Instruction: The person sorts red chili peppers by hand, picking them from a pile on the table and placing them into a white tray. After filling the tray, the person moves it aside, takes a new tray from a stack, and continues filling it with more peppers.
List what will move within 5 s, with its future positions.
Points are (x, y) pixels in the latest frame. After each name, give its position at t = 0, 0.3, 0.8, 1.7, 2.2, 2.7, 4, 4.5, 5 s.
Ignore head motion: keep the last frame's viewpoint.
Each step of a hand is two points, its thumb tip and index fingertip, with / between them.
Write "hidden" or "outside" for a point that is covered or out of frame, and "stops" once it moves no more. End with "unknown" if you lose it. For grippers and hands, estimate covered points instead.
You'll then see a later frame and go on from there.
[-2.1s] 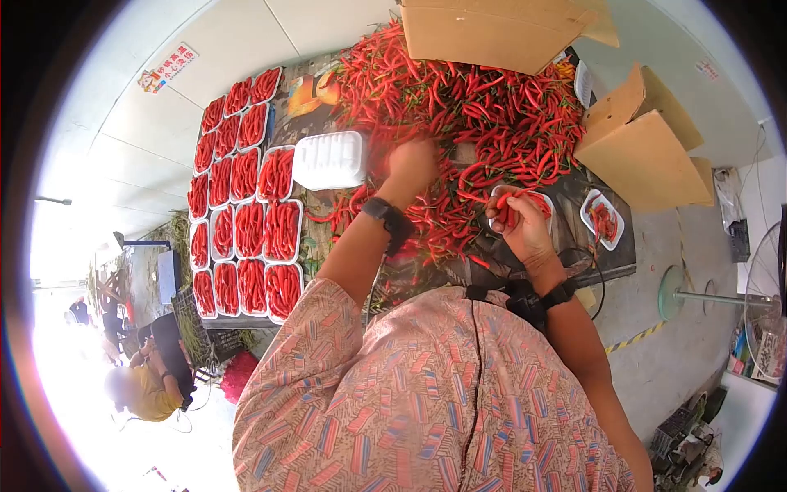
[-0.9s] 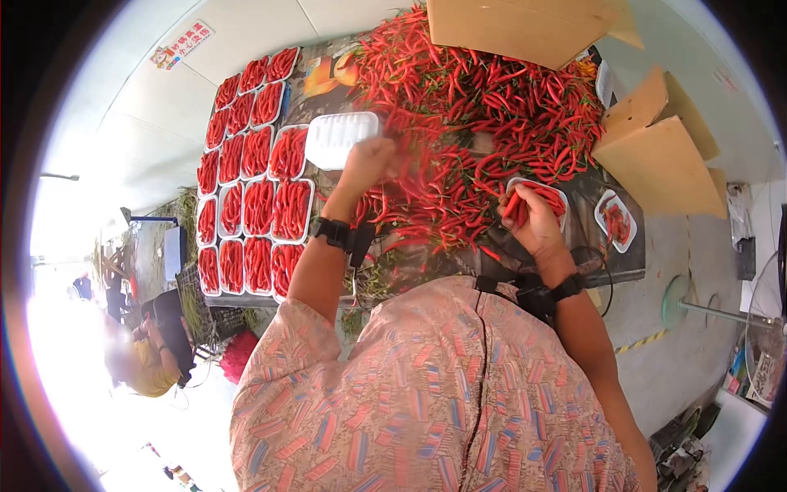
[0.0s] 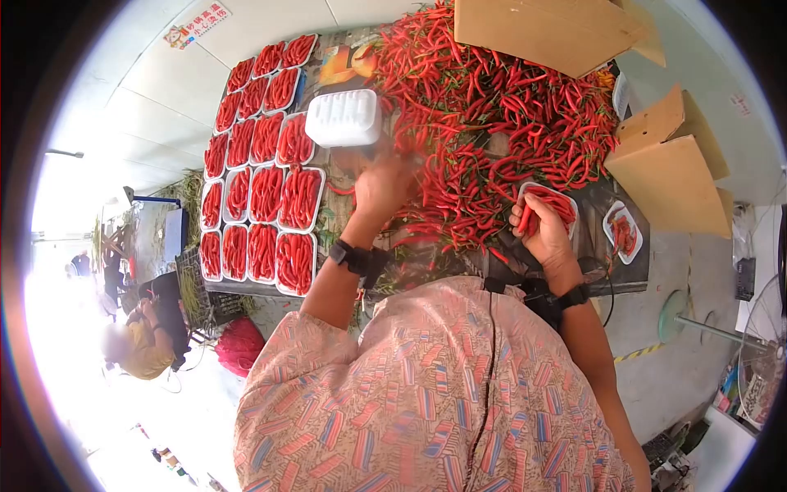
handful of red chili peppers: (529, 219) (528, 220) (523, 225) (529, 220) (531, 221) (524, 218) (647, 189) (728, 154) hidden
large open cardboard box of chilies: (545, 30) (545, 30) (545, 30) (545, 30) (545, 30) (545, 30) (558, 13) (558, 15) (562, 6)
left hand: (411, 177)/(410, 168) (416, 183)/(412, 172) (429, 161)/(420, 155) (452, 175)/(463, 157) (469, 109)/(467, 101) (457, 131)/(445, 123) outside (512, 46)/(503, 39) (508, 36)/(514, 8)
right hand: (528, 195)/(522, 200) (525, 197)/(522, 202) (522, 202)/(516, 204) (530, 196)/(530, 211) (532, 199)/(531, 207) (521, 198)/(521, 204) (652, 174)/(646, 169) (731, 135)/(728, 127) (643, 99)/(663, 84)

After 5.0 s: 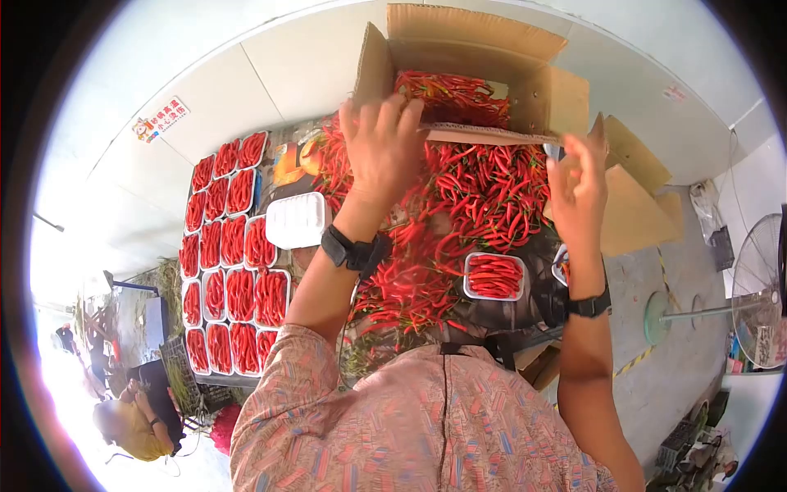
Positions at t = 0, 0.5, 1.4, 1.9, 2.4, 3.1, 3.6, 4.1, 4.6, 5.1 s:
white tray filled with chili peppers: (493, 277) (493, 277) (494, 276) (494, 276) (498, 281) (501, 280) (459, 252) (292, 175) (265, 182) (263, 185)
stack of white trays: (298, 221) (298, 221) (306, 220) (372, 216) (380, 217) stops
left hand: (422, 134)/(422, 108) (436, 150)/(454, 129) (299, 212)/(274, 201) (363, 219)/(341, 200) (483, 287)/(490, 248) (493, 297)/(518, 264) (461, 270)/(471, 217) (310, 191)/(276, 161) (290, 182)/(256, 174) (286, 191)/(253, 180)
right hand: (553, 160)/(571, 137) (545, 294)/(548, 286) (520, 289)/(524, 281) (520, 292)/(521, 280) (520, 295)/(521, 283) (526, 292)/(525, 281) (510, 255)/(504, 245) (519, 279)/(516, 276) stops

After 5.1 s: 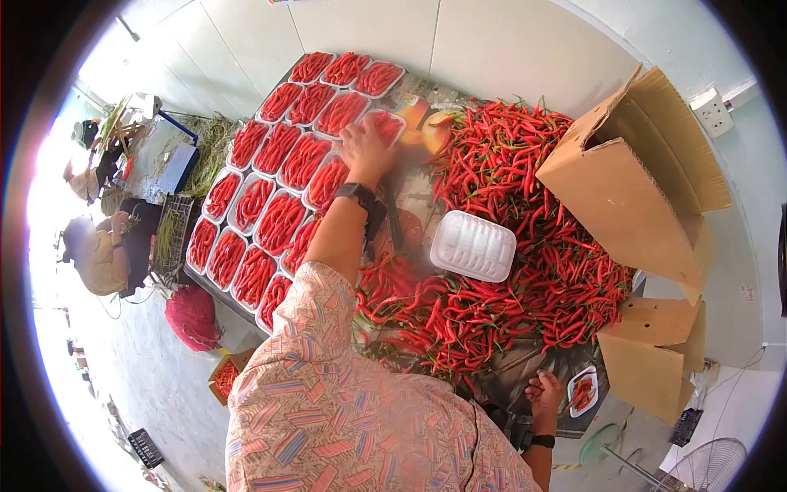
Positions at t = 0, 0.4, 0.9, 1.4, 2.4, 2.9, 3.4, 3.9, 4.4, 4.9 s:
left hand: (395, 150)/(367, 114) (397, 148)/(382, 110) (402, 168)/(398, 138) (457, 263)/(467, 236) (477, 263)/(493, 232) (483, 260)/(493, 229) stops
right hand: (543, 373)/(540, 372) (543, 374)/(540, 373) (543, 372)/(539, 371) (542, 372)/(538, 370) (491, 318)/(504, 284) (480, 310)/(490, 274) (477, 309)/(487, 276) stops

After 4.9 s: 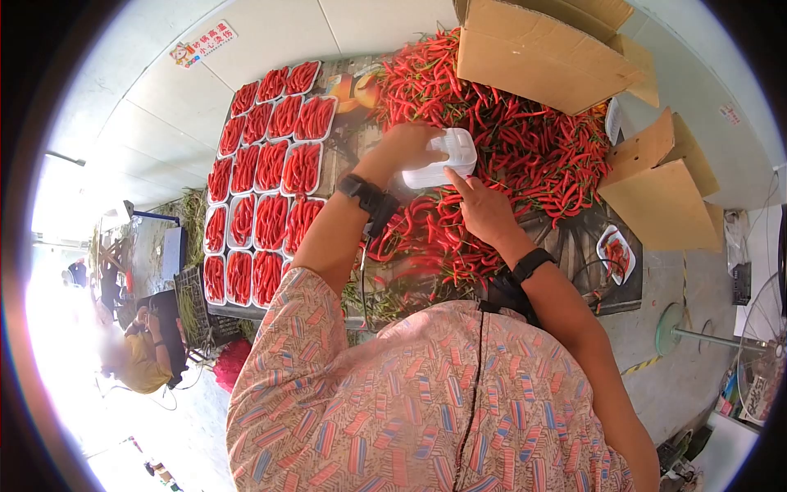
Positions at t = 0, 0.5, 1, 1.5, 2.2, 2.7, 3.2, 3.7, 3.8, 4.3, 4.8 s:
empty white tray: (441, 149) (441, 149) (441, 152) (444, 149) (431, 113) (459, 157) (556, 251) (566, 260) (578, 254) (549, 257) (532, 247)
single red chili pepper: (497, 284) (497, 284) (497, 284) (497, 284) (497, 284) (497, 284) (497, 284) (497, 284) (497, 284) (521, 263) (543, 241)
right hand: (465, 203)/(450, 169) (464, 204)/(450, 169) (459, 206)/(451, 174) (455, 208)/(456, 170) (457, 208)/(459, 164) (487, 198)/(497, 157) (583, 262)/(583, 261) (588, 265)/(587, 265) (602, 256)/(602, 258) (575, 264)/(575, 261) (558, 249)/(563, 240)

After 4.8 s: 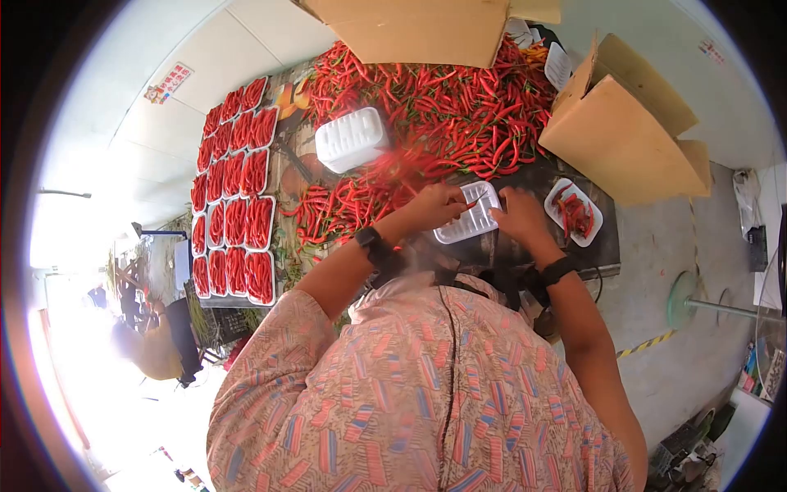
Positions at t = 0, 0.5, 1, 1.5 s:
left hand: (463, 210)/(462, 210) (467, 207)/(465, 212) (465, 211)/(465, 212) (468, 195)/(468, 192)
right hand: (495, 212)/(503, 201) (485, 204)/(481, 199) (517, 181)/(519, 175) (476, 200)/(473, 192)

